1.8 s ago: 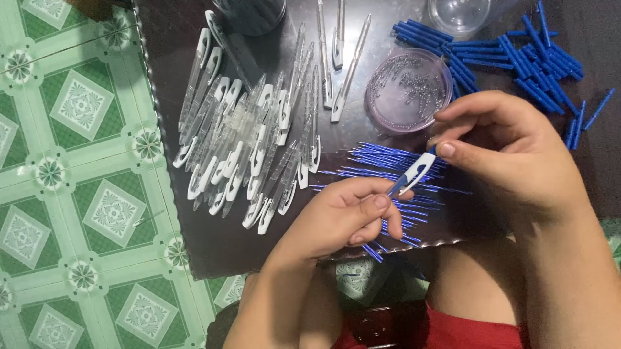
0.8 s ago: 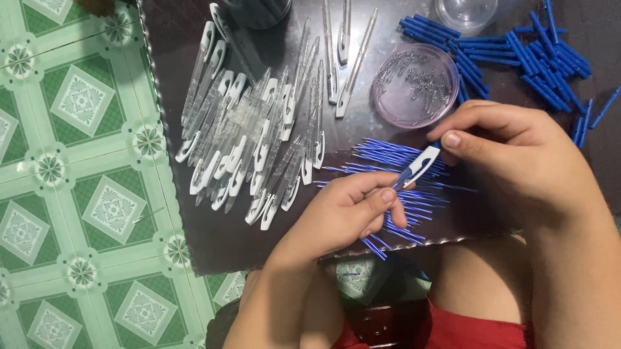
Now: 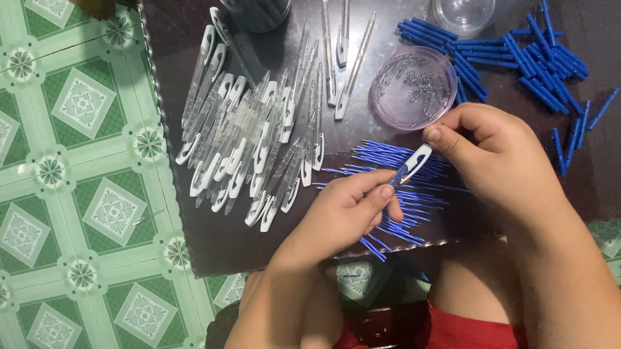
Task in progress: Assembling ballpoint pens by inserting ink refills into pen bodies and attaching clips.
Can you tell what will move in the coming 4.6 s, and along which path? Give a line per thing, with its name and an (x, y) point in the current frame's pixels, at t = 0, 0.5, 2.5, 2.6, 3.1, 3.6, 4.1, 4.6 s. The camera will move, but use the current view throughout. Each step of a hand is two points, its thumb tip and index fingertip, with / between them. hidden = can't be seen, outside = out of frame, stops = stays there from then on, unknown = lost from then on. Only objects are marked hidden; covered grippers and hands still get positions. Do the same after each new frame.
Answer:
assembled pen with white clip and blue insert: (402, 175) (401, 158) hidden hidden hidden hidden hidden hidden
left hand: (390, 190)/(409, 184) (381, 178)/(399, 175) (362, 175)/(379, 152) (351, 180)/(369, 146) (265, 158)/(261, 146) (307, 173)/(288, 167) (300, 165)/(290, 166) (326, 184)/(318, 168)
right hand: (430, 131)/(435, 141) (416, 151)/(421, 123) (579, 69)/(589, 55) (543, 68)/(556, 54) (340, 182)/(369, 183) (351, 219)/(363, 205) (359, 187)/(362, 179) (332, 160)/(311, 149)

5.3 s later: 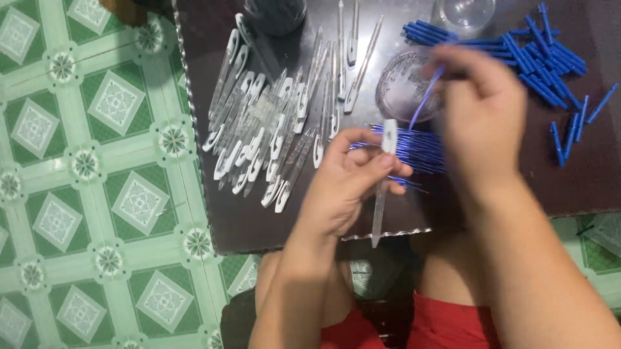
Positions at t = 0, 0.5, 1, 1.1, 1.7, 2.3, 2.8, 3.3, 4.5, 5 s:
clear pen barrel with white clip: (383, 179) (369, 155) (370, 171) (366, 171) (365, 166) (366, 167) (356, 146) (349, 155) (350, 153) (355, 149)
thin blue ink refill: (426, 95) (418, 86) (427, 90) (433, 85) (444, 88) (446, 96) (412, 116) (400, 120) (397, 122) (406, 120)
left hand: (390, 161)/(378, 141) (367, 142)/(354, 106) (374, 153)/(387, 133) (369, 153)/(384, 133) (372, 143)/(387, 127) (373, 144)/(389, 130) (376, 140)/(373, 113) (363, 133)/(364, 125) (364, 136)/(368, 121) (370, 140)/(370, 126)
right hand: (453, 86)/(433, 54) (419, 90)/(415, 71) (429, 80)/(429, 60) (429, 78)/(435, 54) (411, 78)/(426, 79) (412, 84)/(422, 86) (373, 124)/(377, 116) (372, 126)/(373, 120) (376, 131)/(377, 110) (382, 115)/(379, 109)

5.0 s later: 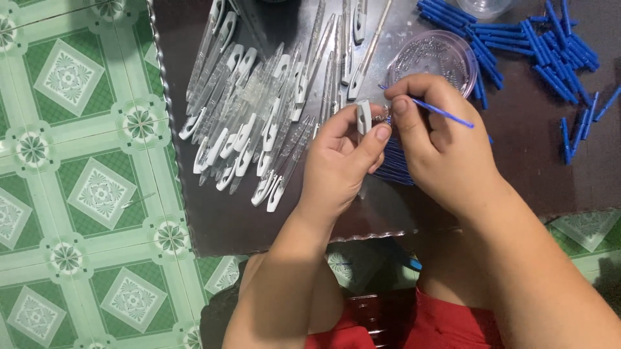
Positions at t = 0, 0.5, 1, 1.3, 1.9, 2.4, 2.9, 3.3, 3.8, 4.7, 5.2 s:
clear pen barrel with white clip: (364, 138) (360, 140) (364, 143) (365, 143) (362, 149) (363, 149) (359, 147) (358, 146) (367, 145) (376, 158) (372, 164)
thin blue ink refill: (427, 107) (421, 112) (429, 108) (428, 115) (433, 101) (435, 108) (431, 106) (458, 109) (447, 79) (479, 71) (440, 95)
left hand: (383, 128)/(382, 112) (378, 126)/(376, 109) (382, 130)/(381, 113) (383, 130)/(382, 116) (377, 128)/(379, 120) (380, 127)/(382, 114) (373, 122)/(379, 117) (372, 121)/(377, 120) (371, 117)/(386, 98) (389, 128)/(397, 107) (384, 127)/(392, 120)
right hand: (401, 100)/(395, 93) (399, 112)/(393, 96) (401, 118)/(398, 95) (399, 109)/(394, 103) (400, 122)/(406, 92) (398, 114)/(405, 106) (399, 119)/(402, 102) (414, 98)/(419, 93) (424, 90)/(428, 76) (420, 87)/(446, 63) (394, 108)/(410, 85)

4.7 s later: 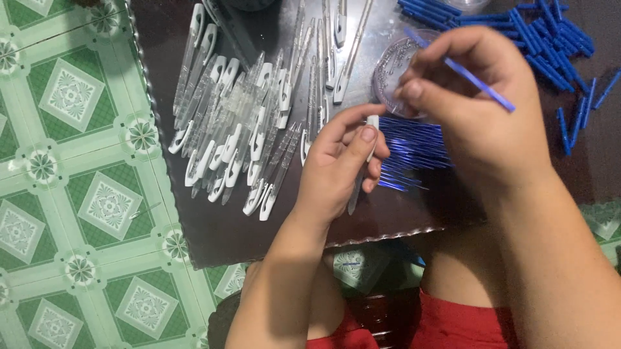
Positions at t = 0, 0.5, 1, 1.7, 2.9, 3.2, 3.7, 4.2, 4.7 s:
clear pen barrel with white clip: (364, 163) (361, 169) (360, 182) (365, 190) (361, 186) (360, 181) (371, 187) (379, 193) (384, 202)
thin blue ink refill: (460, 70) (421, 96) (472, 53) (448, 66) (405, 102) (380, 89) (401, 82) (421, 108) (454, 119)
small metal spring: hidden (369, 113) (378, 124) (391, 136) hidden hidden hidden hidden hidden
blue plastic plunger tube: hidden hidden hidden hidden hidden hidden (588, 104) (565, 51) (527, 54)
left hand: (374, 132)/(382, 110) (370, 131)/(379, 123) (375, 139)/(387, 145) (386, 148)/(398, 152) (380, 151)/(391, 137) (368, 144)/(385, 151) (382, 145)/(403, 148) (391, 158)/(407, 170) (410, 164)/(422, 180)
right hand: (401, 90)/(426, 63) (376, 113)/(390, 88) (436, 77)/(415, 78) (437, 74)/(419, 82) (381, 138)/(372, 139) (505, 107)/(500, 81) (568, 112)/(575, 101) (571, 62)/(540, 45) (532, 57)/(516, 41)

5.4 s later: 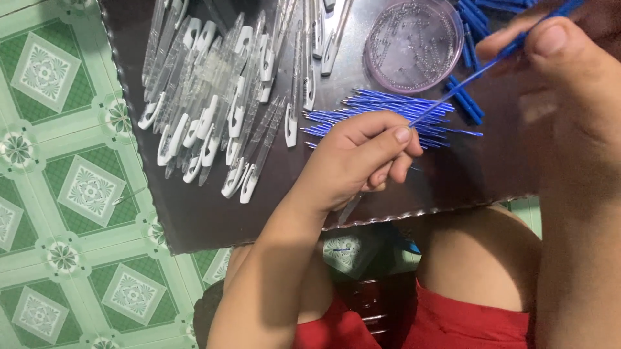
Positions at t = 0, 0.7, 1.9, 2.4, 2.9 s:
clear pen barrel with white clip: (372, 182) (378, 162) (387, 148) (403, 127) (409, 122)
blue plastic plunger tube: (539, 26) (401, 112) hidden (446, 80) (455, 73)
left hand: (409, 132)/(417, 151) (389, 117)/(409, 109) (408, 149)/(398, 94) (403, 143)/(414, 119) (405, 143)/(413, 114)
right hand: (537, 31)/(489, 52) (414, 108)/(409, 95) (388, 121)/(405, 140) (440, 86)/(436, 72) (459, 72)/(456, 55)

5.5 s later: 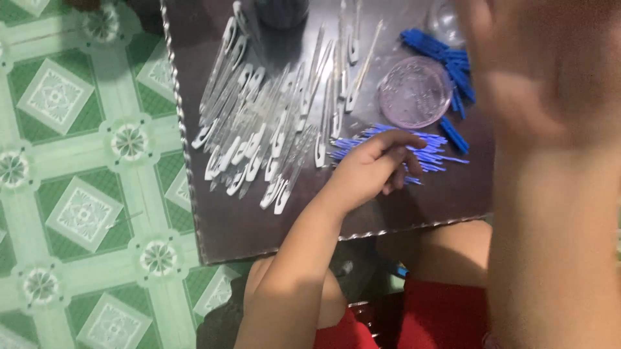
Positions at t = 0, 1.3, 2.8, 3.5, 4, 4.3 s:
clear pen barrel with white clip: (324, 124) (324, 124) (355, 167) (353, 184) stops
thin blue ink refill: hidden hidden (409, 73) (400, 118) (483, 81) (458, 95)
left hand: (404, 146)/(422, 142) (354, 222)/(350, 226) (352, 136)/(338, 105) (379, 152)/(384, 151) (362, 140)/(367, 141) (370, 142)/(373, 143)

